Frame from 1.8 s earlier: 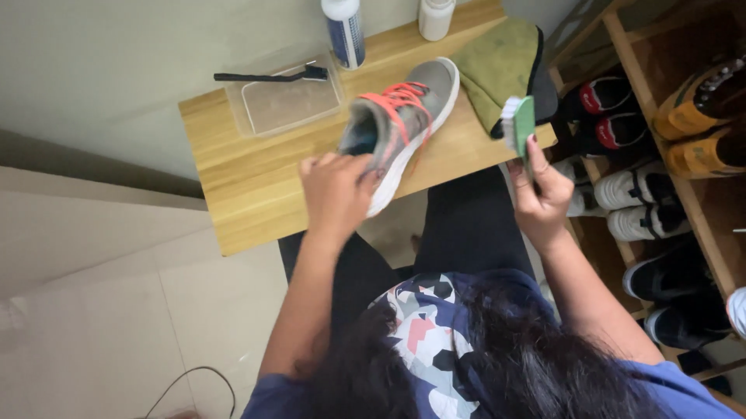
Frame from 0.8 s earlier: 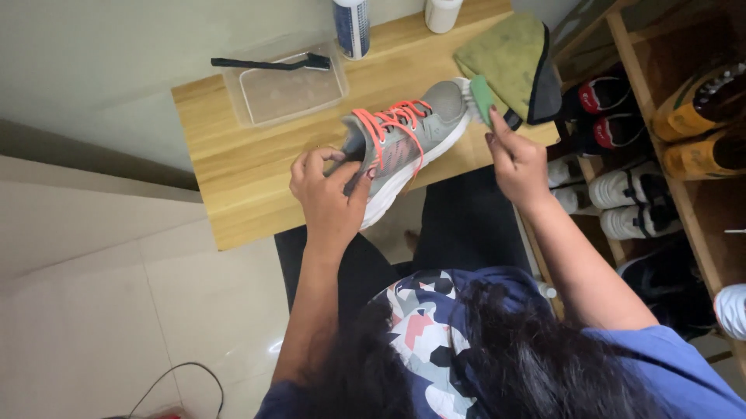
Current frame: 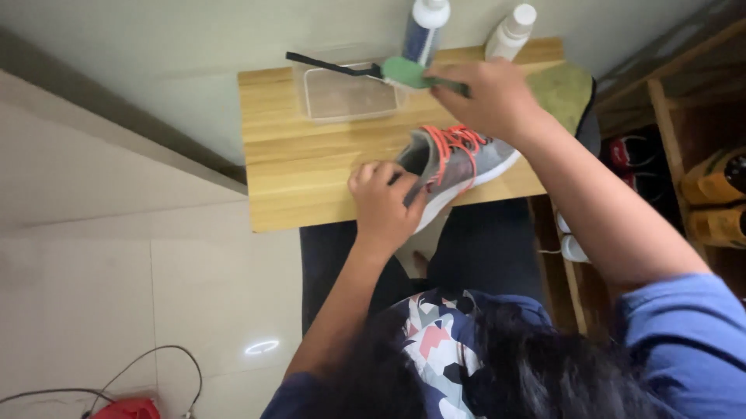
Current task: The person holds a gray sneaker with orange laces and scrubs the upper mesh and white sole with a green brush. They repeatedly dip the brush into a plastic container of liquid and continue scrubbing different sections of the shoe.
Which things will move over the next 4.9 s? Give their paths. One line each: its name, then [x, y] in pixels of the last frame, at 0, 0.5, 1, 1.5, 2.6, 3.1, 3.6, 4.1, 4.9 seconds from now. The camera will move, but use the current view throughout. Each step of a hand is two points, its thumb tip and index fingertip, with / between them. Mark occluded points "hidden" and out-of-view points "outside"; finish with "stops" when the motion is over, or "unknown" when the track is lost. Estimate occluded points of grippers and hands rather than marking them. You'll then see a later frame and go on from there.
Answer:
gray sneaker with orange laces: [452, 166] [440, 175] [447, 165] [445, 165] [443, 153] stops
green scrub brush: [414, 76] [332, 103] [391, 93] [404, 78] [510, 146] [507, 164] [499, 168] [506, 163] [520, 155]
left hand: [423, 190]/[416, 186] [420, 185]/[414, 182] [418, 188]/[413, 186] [417, 183]/[412, 180] [406, 175]/[404, 160] [408, 176]/[409, 166] stops
right hand: [437, 88]/[426, 76] [343, 98]/[337, 102] [406, 87]/[414, 98] [428, 90]/[411, 76] [519, 172]/[516, 164] [519, 181]/[517, 187] [506, 189]/[503, 180] [512, 186]/[508, 188] [525, 179]/[525, 167]

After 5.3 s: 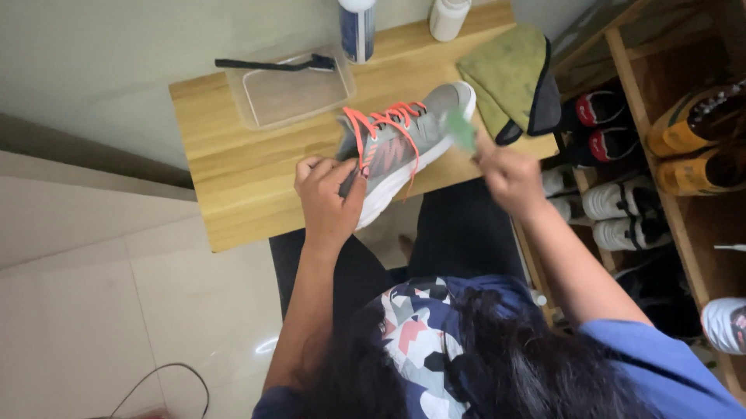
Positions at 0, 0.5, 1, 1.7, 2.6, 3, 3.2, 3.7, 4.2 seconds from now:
green scrub brush: [464, 134] [462, 120] [474, 95] [472, 84] [470, 99] [473, 93] [469, 116] [455, 139] [475, 118]
right hand: [480, 160]/[479, 166] [470, 150]/[471, 140] [477, 125]/[481, 106] [484, 112]/[482, 98] [478, 131]/[475, 124] [479, 123]/[479, 106] [477, 141]/[479, 125] [459, 163]/[463, 145] [478, 150]/[482, 132]

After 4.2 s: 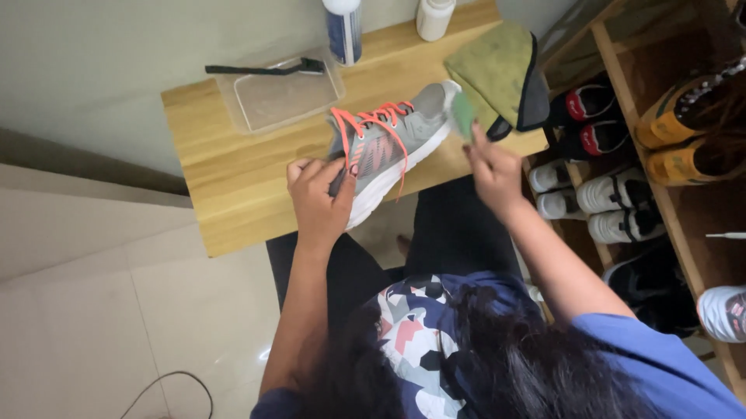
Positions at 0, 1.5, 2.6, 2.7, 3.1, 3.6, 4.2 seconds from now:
green scrub brush: [465, 119] [432, 156] [442, 149] [448, 146] [450, 135] [425, 141] [445, 120]
right hand: [469, 150]/[472, 132] [448, 176]/[446, 178] [458, 178]/[451, 162] [468, 172]/[458, 157] [461, 160]/[458, 144] [435, 163]/[438, 160] [459, 147]/[464, 157]

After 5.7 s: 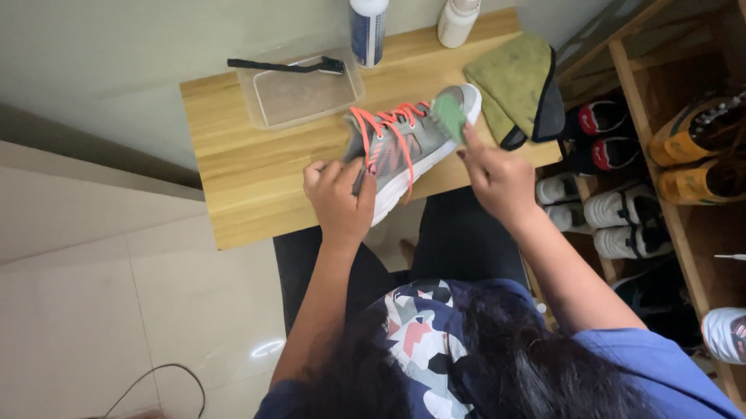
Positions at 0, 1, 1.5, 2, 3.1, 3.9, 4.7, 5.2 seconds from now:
gray sneaker with orange laces: [404, 145] [407, 147] [404, 148] [405, 149] [412, 154] stops
green scrub brush: [452, 121] [467, 103] [460, 128] [440, 132] [491, 107] [483, 92] [475, 95] [472, 91]
left hand: [368, 170]/[366, 165] [372, 172]/[369, 167] [370, 173]/[367, 167] [373, 175]/[369, 167] [382, 185]/[380, 174] stops
right hand: [463, 153]/[464, 131] [477, 139]/[476, 118] [477, 161]/[477, 162] [457, 163]/[454, 154] [503, 137]/[501, 114] [494, 116]/[490, 108] [487, 118]/[482, 99] [485, 108]/[481, 98]

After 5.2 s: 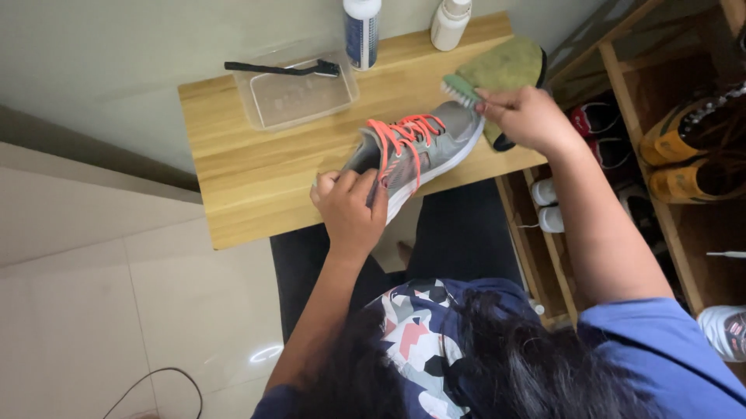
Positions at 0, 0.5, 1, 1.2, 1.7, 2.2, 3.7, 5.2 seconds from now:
green scrub brush: [465, 92] [479, 91] [487, 130] [451, 151] [445, 144] [412, 157] [461, 142] [455, 150]
left hand: [381, 184]/[378, 174] [370, 173]/[367, 166] [368, 173]/[365, 165] [370, 173]/[367, 167] [376, 176]/[371, 171] stops
right hand: [478, 108]/[474, 99] [491, 125]/[486, 124] [499, 161]/[495, 144] [469, 181]/[466, 185] [465, 176]/[461, 172] [428, 186]/[420, 174] [467, 166]/[469, 163] [463, 174]/[466, 178]

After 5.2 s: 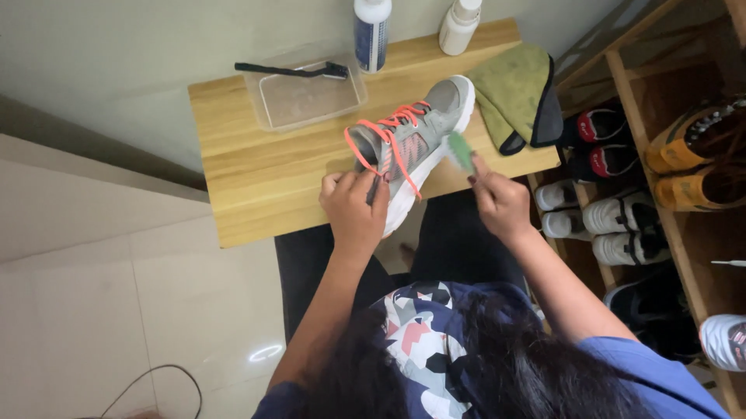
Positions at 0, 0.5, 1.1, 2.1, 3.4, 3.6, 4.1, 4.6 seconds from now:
green scrub brush: [462, 154] [470, 141] [483, 128] [455, 160] [442, 155] [448, 147] stops
left hand: [383, 179]/[380, 176] [387, 180]/[384, 181] [390, 184]/[387, 185] [405, 188]/[406, 148] [399, 183]/[407, 154] stops
right hand: [470, 178]/[472, 182] [476, 166]/[474, 164] [491, 157]/[488, 140] [460, 187]/[458, 175] [450, 184]/[450, 160] [456, 176]/[456, 154] stops

